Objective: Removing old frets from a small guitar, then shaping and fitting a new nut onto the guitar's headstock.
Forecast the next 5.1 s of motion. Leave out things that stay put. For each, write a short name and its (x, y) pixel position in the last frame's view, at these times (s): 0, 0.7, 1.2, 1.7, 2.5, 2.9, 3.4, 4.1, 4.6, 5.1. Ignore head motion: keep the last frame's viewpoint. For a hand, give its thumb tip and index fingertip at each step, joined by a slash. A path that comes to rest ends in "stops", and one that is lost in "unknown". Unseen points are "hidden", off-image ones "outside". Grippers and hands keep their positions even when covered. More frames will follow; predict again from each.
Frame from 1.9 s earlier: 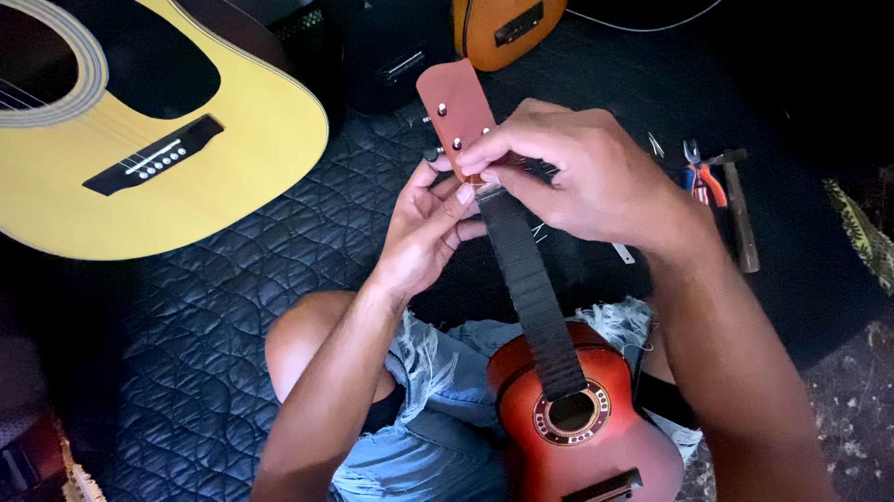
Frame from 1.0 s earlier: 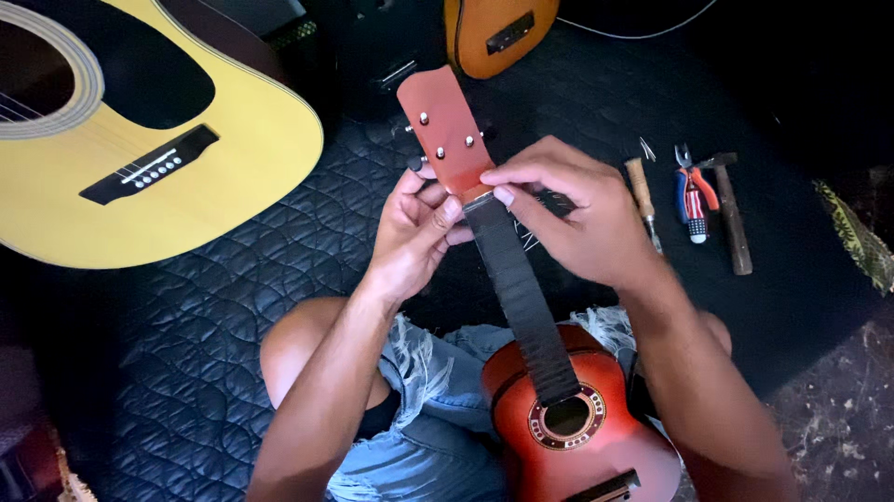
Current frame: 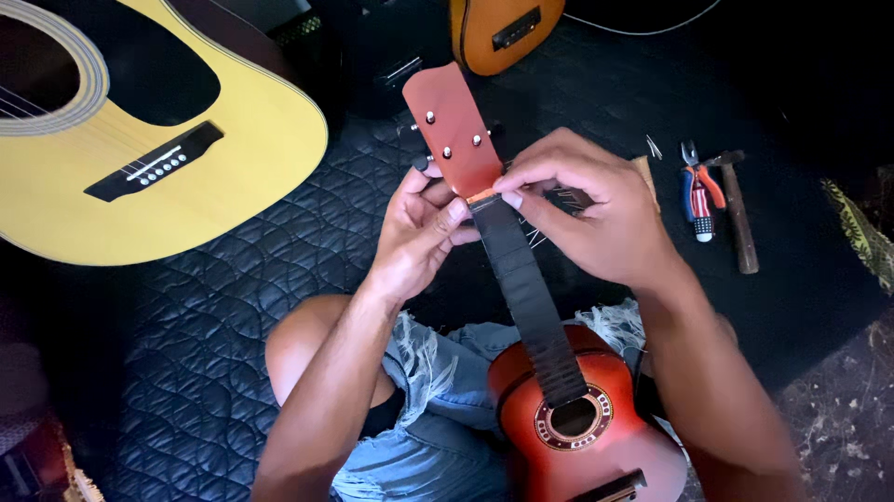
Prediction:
small red guitar: (550, 356) (548, 354) (549, 353) (548, 352) (546, 354) (542, 354) (539, 354) (565, 376) (635, 347) (656, 318)
small cream guitar nut: (482, 197) (483, 194) (485, 196) (480, 197) (476, 203) (475, 201) (460, 206) (449, 211) (500, 233) (503, 250)
left hand: (460, 208)/(459, 169) (462, 210)/(461, 168) (462, 209)/(460, 168) (461, 209)/(453, 173) (450, 208)/(453, 173) (461, 204)/(455, 160) (453, 200)/(446, 156) (443, 205)/(452, 178) (497, 218)/(525, 203) (505, 227)/(532, 201)
right hand: (509, 191)/(497, 186) (516, 191)/(490, 163) (507, 204)/(501, 153) (489, 198)/(484, 185) (507, 216)/(479, 184) (502, 227)/(484, 176) (471, 246)/(459, 196) (494, 324)/(492, 266) (533, 304)/(533, 239) (517, 289)/(512, 237)

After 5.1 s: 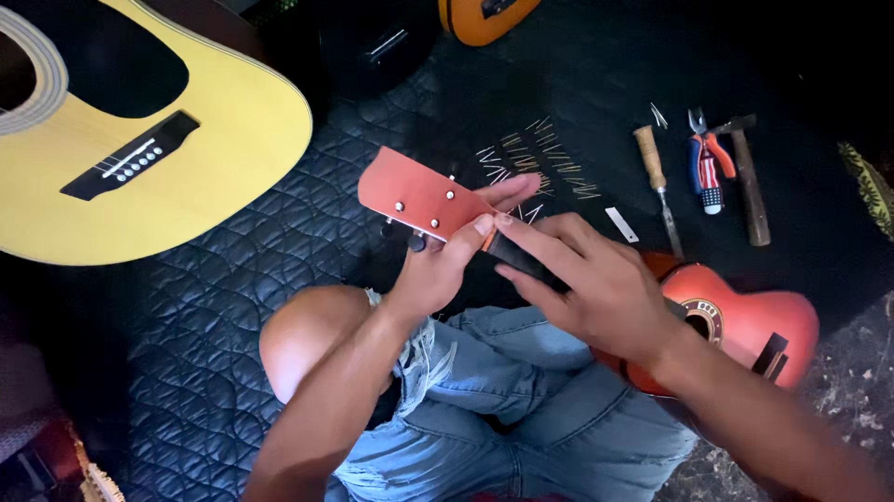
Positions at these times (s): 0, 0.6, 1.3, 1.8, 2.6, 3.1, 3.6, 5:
small red guitar: (654, 304) (660, 304) (648, 328) (648, 330) (652, 312) (591, 352) (589, 365) (616, 364)
small cream guitar nut: (490, 236) (500, 232) (510, 242) (510, 245) (489, 220) (484, 224) (502, 223) (560, 207)
left hand: (491, 211)/(520, 182) (494, 233)/(530, 180) (502, 245)/(525, 168) (512, 253)/(533, 176) (480, 223)/(514, 169) (472, 218)/(514, 176) (492, 203)/(530, 177) (516, 232)/(530, 205)
right hand: (508, 276)/(499, 222) (512, 285)/(522, 211) (517, 227)/(496, 251) (515, 232)/(516, 269) (542, 296)/(563, 221) (549, 349)/(570, 289) (545, 347)/(560, 285) (572, 211)/(556, 202)

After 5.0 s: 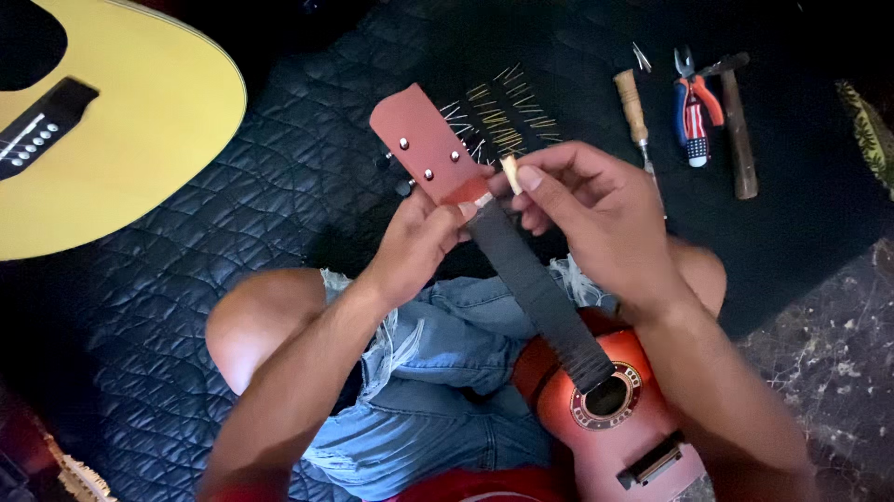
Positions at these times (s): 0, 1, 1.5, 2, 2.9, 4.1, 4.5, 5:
small red guitar: (574, 349) (529, 279) stops
small cream guitar nut: (511, 174) (447, 178) (423, 143) (435, 138) (461, 146) (464, 146) (468, 148) (457, 129)
silver utility blade: (599, 186) (599, 186) (599, 186) (559, 168) (464, 125) (473, 113) (479, 110) (484, 130)
left hand: (470, 203)/(488, 169) (453, 187)/(461, 169) (421, 156)/(432, 121) (439, 156)/(445, 124) (467, 159)/(462, 137) (462, 158)/(461, 139) (469, 163)/(466, 145) (452, 145)/(453, 129)
right hand: (524, 178)/(508, 167) (457, 189)/(449, 179) (588, 140)/(595, 140) (606, 153)/(609, 149) (483, 147)/(485, 132) (491, 147)/(494, 133) (497, 141)/(498, 131) (489, 140)/(488, 133)

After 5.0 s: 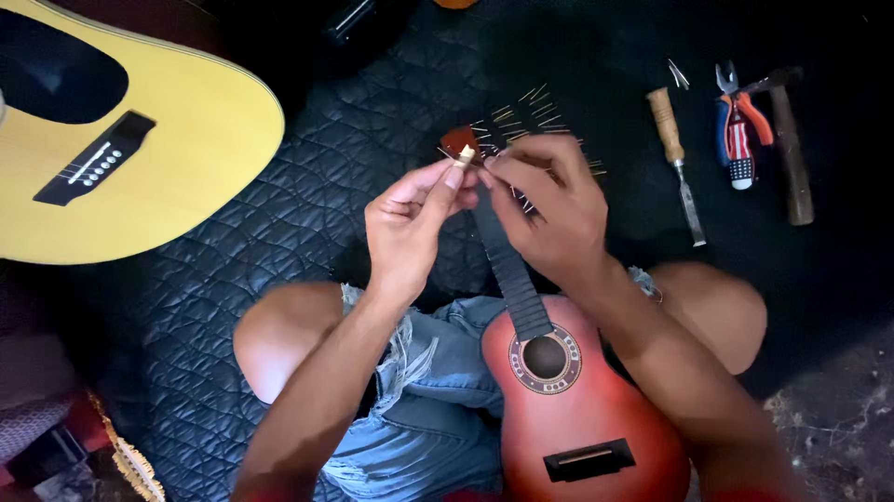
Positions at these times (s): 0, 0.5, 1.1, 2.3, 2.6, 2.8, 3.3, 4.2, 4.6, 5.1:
small cream guitar nut: (464, 158) (471, 158) (483, 169) (482, 169) (478, 162) (447, 177) (475, 172) (476, 166) (471, 191) (470, 185)
silver utility blade: (483, 162) (462, 173) (464, 183) (463, 187) (463, 176) (542, 112) (462, 189) (470, 178) (521, 123) (500, 135)
left hand: (458, 173)/(461, 157) (458, 178)/(464, 156) (464, 192)/(478, 177) (473, 194)/(481, 185) (469, 191)/(475, 187) (440, 193)/(446, 178) (470, 197)/(472, 190) (464, 198)/(468, 188) stops
right hand: (492, 170)/(489, 164) (479, 185)/(489, 146) (494, 190)/(494, 183) (498, 189)/(493, 183) (496, 178)/(494, 172) (568, 141)/(570, 133) (496, 189)/(490, 184) (502, 182)/(498, 178) (547, 142)/(544, 140) (532, 158)/(529, 152)

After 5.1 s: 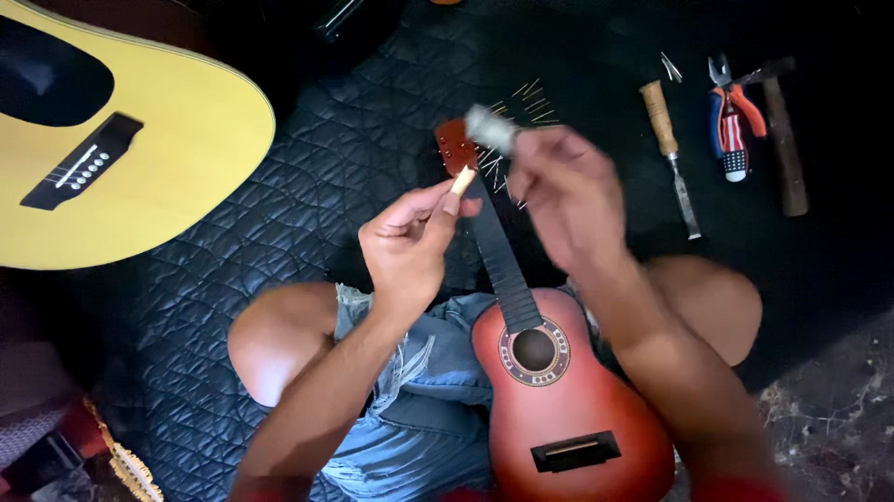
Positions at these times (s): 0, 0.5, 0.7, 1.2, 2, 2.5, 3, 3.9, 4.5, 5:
small cream guitar nut: (462, 181) (465, 169) (454, 169) (450, 165) (470, 162) (465, 168) (469, 161) (472, 165) (463, 177) (461, 159)
silver utility blade: (492, 130) (492, 140) (476, 152) (476, 151) (456, 178) (508, 127) (464, 179) (462, 180) (466, 162) (457, 178)
left hand: (455, 201)/(457, 183) (468, 188)/(461, 163) (475, 191)/(450, 142) (438, 170)/(439, 148) (465, 190)/(468, 184) (465, 191)/(468, 185) (469, 192)/(466, 190) (470, 195)/(467, 194) (464, 186)/(464, 179) (457, 188)/(459, 180)
right hand: (525, 152)/(521, 146) (518, 151)/(513, 154) (506, 158)/(503, 154) (502, 157)/(495, 154) (487, 178)/(485, 175) (538, 139)/(530, 135) (495, 170)/(487, 171) (494, 173)/(488, 173) (500, 158)/(495, 156) (488, 173)/(483, 173)

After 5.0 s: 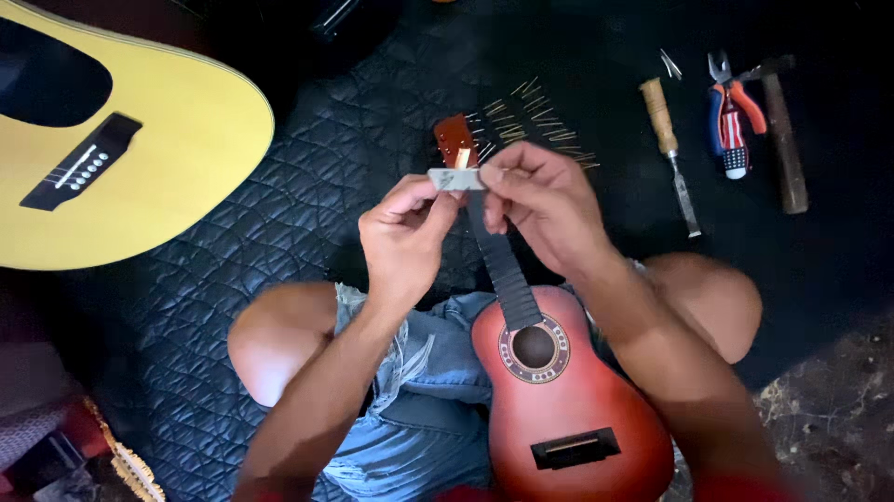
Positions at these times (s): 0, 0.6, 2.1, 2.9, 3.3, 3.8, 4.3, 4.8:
small cream guitar nut: (461, 160) (471, 179) (477, 180) (472, 174) (462, 168) (471, 162) (471, 176) (462, 176)
silver utility blade: (457, 179) (475, 156) (487, 156) (489, 152) (487, 150) (464, 182) (507, 131) (527, 127)
left hand: (456, 188)/(459, 181) (473, 196)/(471, 188) (469, 195)/(481, 187) (469, 192)/(461, 170) (460, 183)/(465, 168) (466, 198)/(454, 183) (474, 201)/(462, 194) (458, 192)/(448, 174)
right hand: (488, 174)/(483, 174) (511, 161)/(509, 155) (519, 154)/(514, 149) (524, 150)/(512, 147) (524, 149)/(519, 149) (494, 173)/(491, 175) (539, 136)/(533, 139) (555, 134)/(551, 138)

